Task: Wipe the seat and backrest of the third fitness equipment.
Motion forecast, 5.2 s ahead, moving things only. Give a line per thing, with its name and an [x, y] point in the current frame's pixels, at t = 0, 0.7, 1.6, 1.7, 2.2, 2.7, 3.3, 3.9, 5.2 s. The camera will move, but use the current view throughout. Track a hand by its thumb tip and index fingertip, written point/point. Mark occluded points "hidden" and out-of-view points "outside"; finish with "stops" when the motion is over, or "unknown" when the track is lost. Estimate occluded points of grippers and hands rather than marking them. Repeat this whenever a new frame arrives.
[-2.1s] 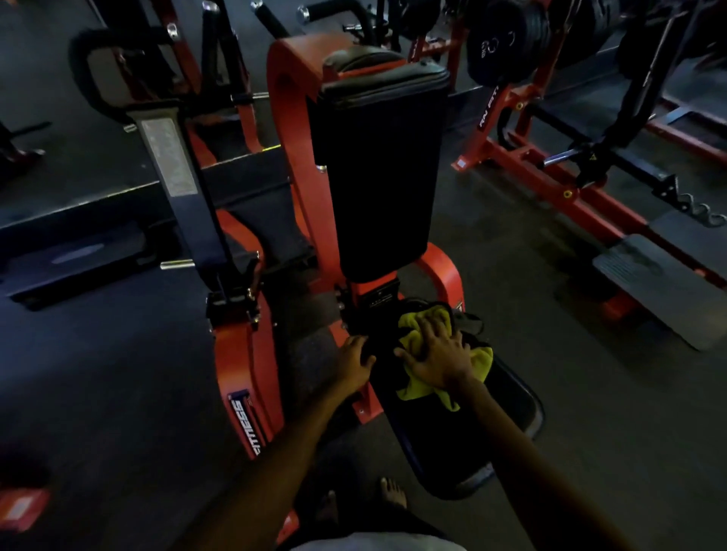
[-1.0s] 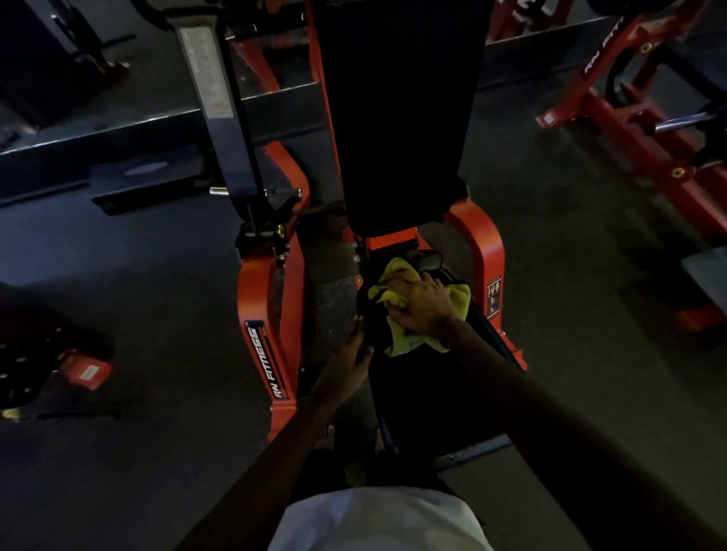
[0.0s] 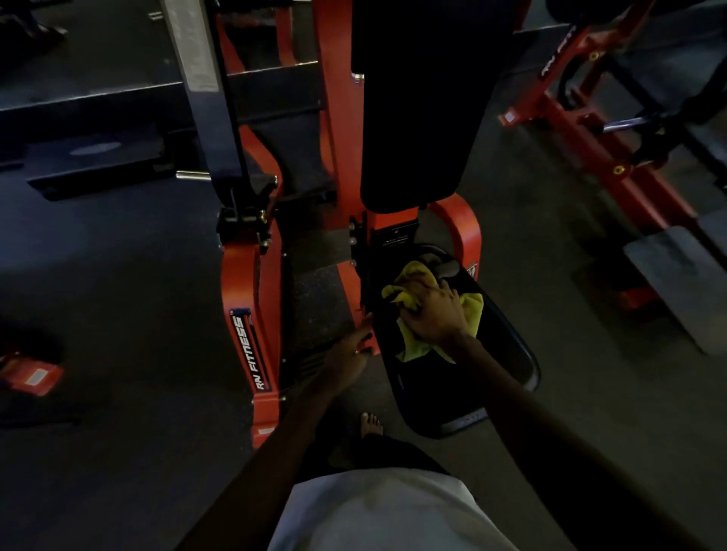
yellow-green cleaning cloth: [432, 310] [409, 342] [427, 393] [422, 385] [451, 404] [471, 392] [486, 376] [492, 362] [519, 370]
left hand: [367, 353]/[368, 324] [347, 297]/[359, 294] [384, 304]/[365, 282] [386, 304]/[365, 281] [387, 310]/[365, 281] [390, 314]/[363, 279] [398, 317]/[393, 284] [415, 328]/[398, 291] [428, 322]/[421, 286]
right hand: [400, 308]/[399, 286] [378, 341]/[378, 317] [389, 392]/[389, 360] [382, 380]/[386, 352] [414, 390]/[423, 364] [440, 364]/[452, 353] [455, 344]/[464, 342] [459, 333]/[466, 325] [499, 338]/[506, 334]

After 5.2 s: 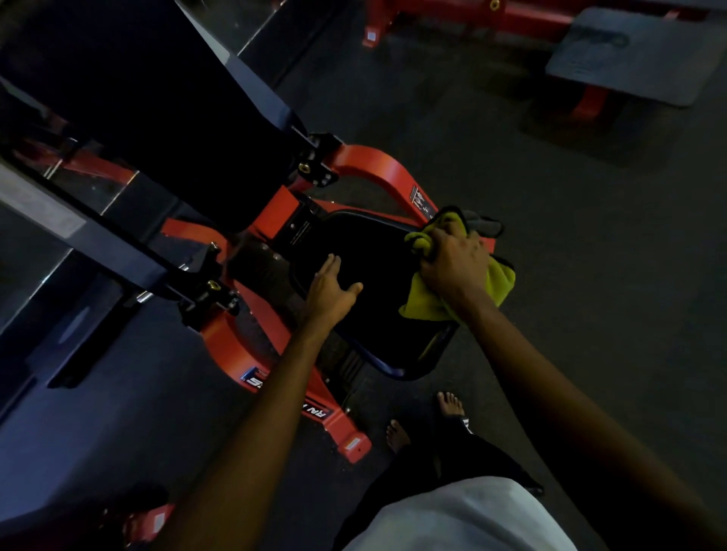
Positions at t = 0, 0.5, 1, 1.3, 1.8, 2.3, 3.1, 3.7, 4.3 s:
yellow-green cleaning cloth: [458, 268] [463, 268] [396, 236] [393, 233] [405, 239] [429, 244] [429, 332] [430, 329] [380, 373]
left hand: [361, 283]/[338, 256] [369, 266]/[340, 236] [351, 266]/[329, 235] [341, 268]/[316, 239] [341, 268]/[316, 238] [341, 265]/[316, 236] [319, 281]/[312, 255] [315, 284]/[310, 255] [295, 283]/[307, 258]
right hand: [421, 254]/[428, 245] [435, 254]/[444, 245] [363, 228]/[363, 218] [364, 226]/[362, 218] [371, 228]/[369, 218] [393, 222]/[398, 219] [419, 313]/[434, 300] [427, 311]/[438, 301] [374, 360]/[393, 349]

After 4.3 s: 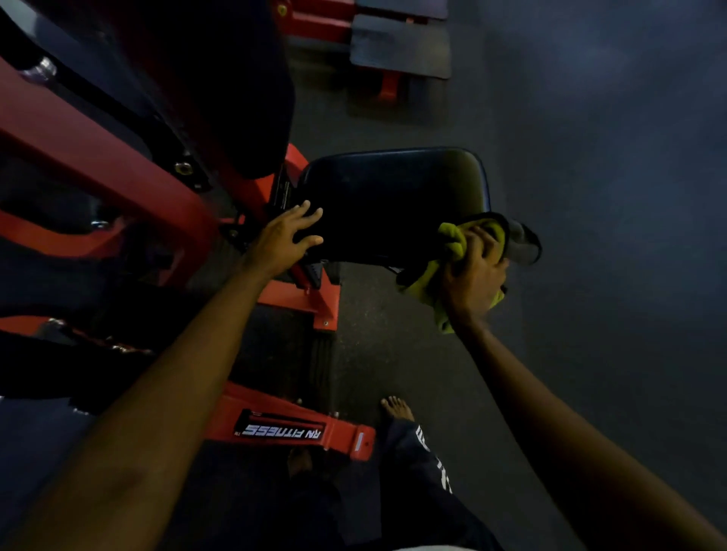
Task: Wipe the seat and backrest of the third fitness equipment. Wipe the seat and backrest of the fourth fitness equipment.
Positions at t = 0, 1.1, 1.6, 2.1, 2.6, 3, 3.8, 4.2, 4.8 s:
yellow-green cleaning cloth: [461, 268] [373, 258] [368, 231] [363, 207] [366, 229] [399, 260] outside outside hidden
left hand: [318, 241]/[317, 211] [290, 230]/[308, 209] [288, 205]/[310, 209] [296, 216]/[306, 204] [291, 216]/[309, 211] [313, 218]/[313, 209] outside/[726, 248] outside unknown
right hand: [451, 260]/[461, 241] [361, 249]/[371, 223] unknown

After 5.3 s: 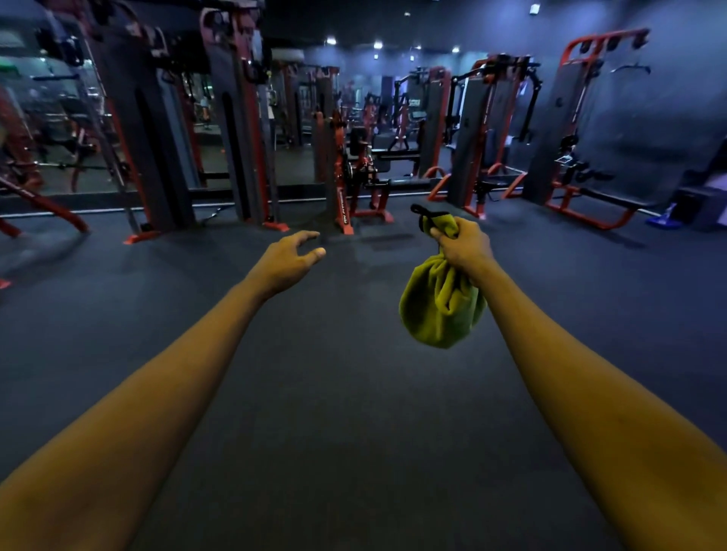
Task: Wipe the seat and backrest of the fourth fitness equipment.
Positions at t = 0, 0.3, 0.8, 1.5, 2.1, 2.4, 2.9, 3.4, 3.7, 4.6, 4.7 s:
yellow-green cleaning cloth: [441, 289] [432, 251] [428, 204] [411, 168] [403, 154] [406, 150] [402, 147] [405, 149] [408, 148] [404, 165] [403, 169]
left hand: [326, 250]/[321, 234] [354, 214]/[352, 202] [363, 173]/[362, 168] [370, 152]/[368, 148] [372, 141]/[372, 138] [375, 142]/[374, 140] [378, 141]/[377, 140] [385, 142]/[385, 141] [389, 143]/[389, 142] [391, 166]/[390, 167] [391, 169]/[390, 171]
right hand: [434, 226]/[436, 228] [431, 201]/[430, 202] [428, 165]/[429, 167] [410, 143]/[412, 143] [402, 135]/[404, 138] [404, 134]/[405, 135] [401, 134]/[401, 135] [404, 137]/[404, 138] [407, 138]/[407, 139] [401, 161]/[402, 161] [400, 166]/[401, 166]

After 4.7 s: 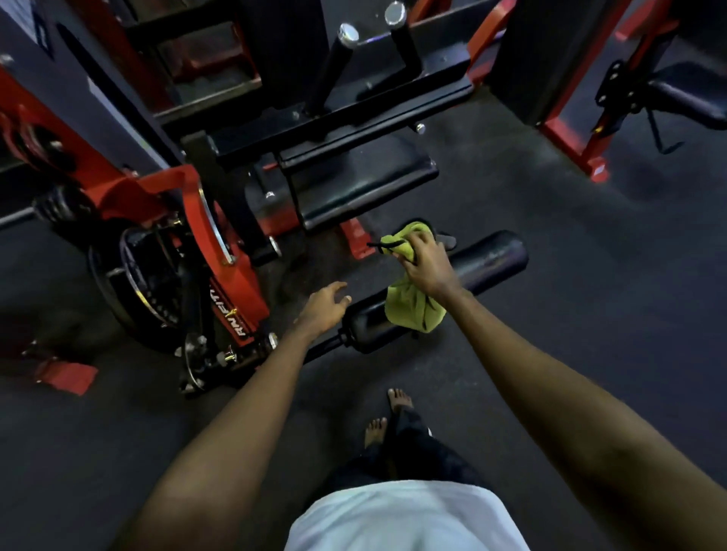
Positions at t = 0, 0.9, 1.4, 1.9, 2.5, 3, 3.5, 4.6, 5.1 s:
yellow-green cleaning cloth: [413, 279] [429, 285] [417, 300] [382, 322] [428, 277] [427, 275] [481, 251] [491, 243] [461, 257]
left hand: [349, 299]/[346, 286] [349, 334]/[348, 318] [323, 301]/[347, 313] [339, 299]/[348, 307] [377, 307]/[369, 298] [371, 295]/[368, 301] [379, 292]/[372, 300] [370, 297]/[368, 300] [365, 295]/[367, 297]
right hand: [397, 259]/[402, 245] [405, 282]/[413, 272] [406, 308]/[409, 283] [389, 341]/[384, 305] [428, 290]/[427, 268] [399, 281]/[407, 274] [454, 245]/[464, 238] [477, 240]/[490, 231] [461, 253]/[475, 241]

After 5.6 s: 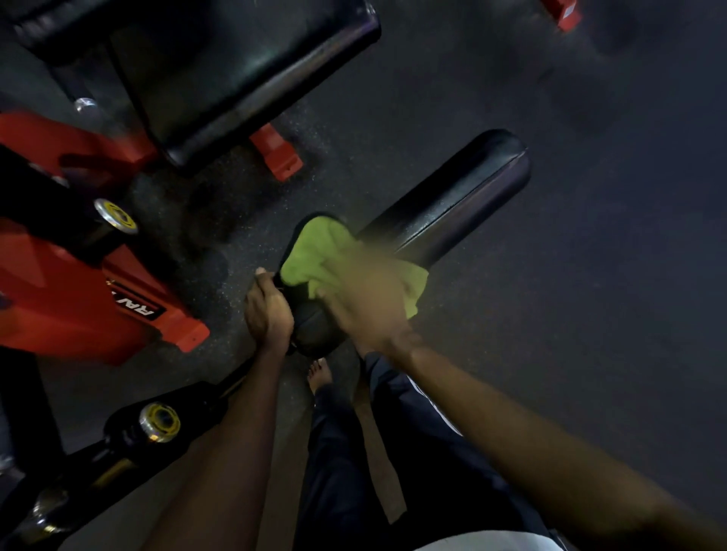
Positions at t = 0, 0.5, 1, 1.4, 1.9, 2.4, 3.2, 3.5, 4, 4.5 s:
yellow-green cleaning cloth: [343, 266] [396, 219] [383, 236] [359, 243] [390, 217] [474, 170] [452, 188] [477, 161] [358, 266] [389, 239]
left hand: [265, 278]/[282, 282] [276, 300]/[288, 289] [272, 301]/[277, 295] [298, 298]/[299, 282] [286, 285]/[294, 280] [298, 275]/[303, 279] [294, 260]/[300, 270] [296, 262]/[307, 265] [282, 254]/[303, 272] [282, 292]/[294, 279]
right hand: [324, 286]/[330, 259] [380, 247]/[397, 222] [375, 257]/[388, 226] [354, 286]/[364, 253] [369, 250]/[381, 223] [471, 180]/[488, 162] [446, 196]/[455, 178] [467, 168]/[477, 149] [345, 300]/[348, 271] [366, 269]/[383, 251]

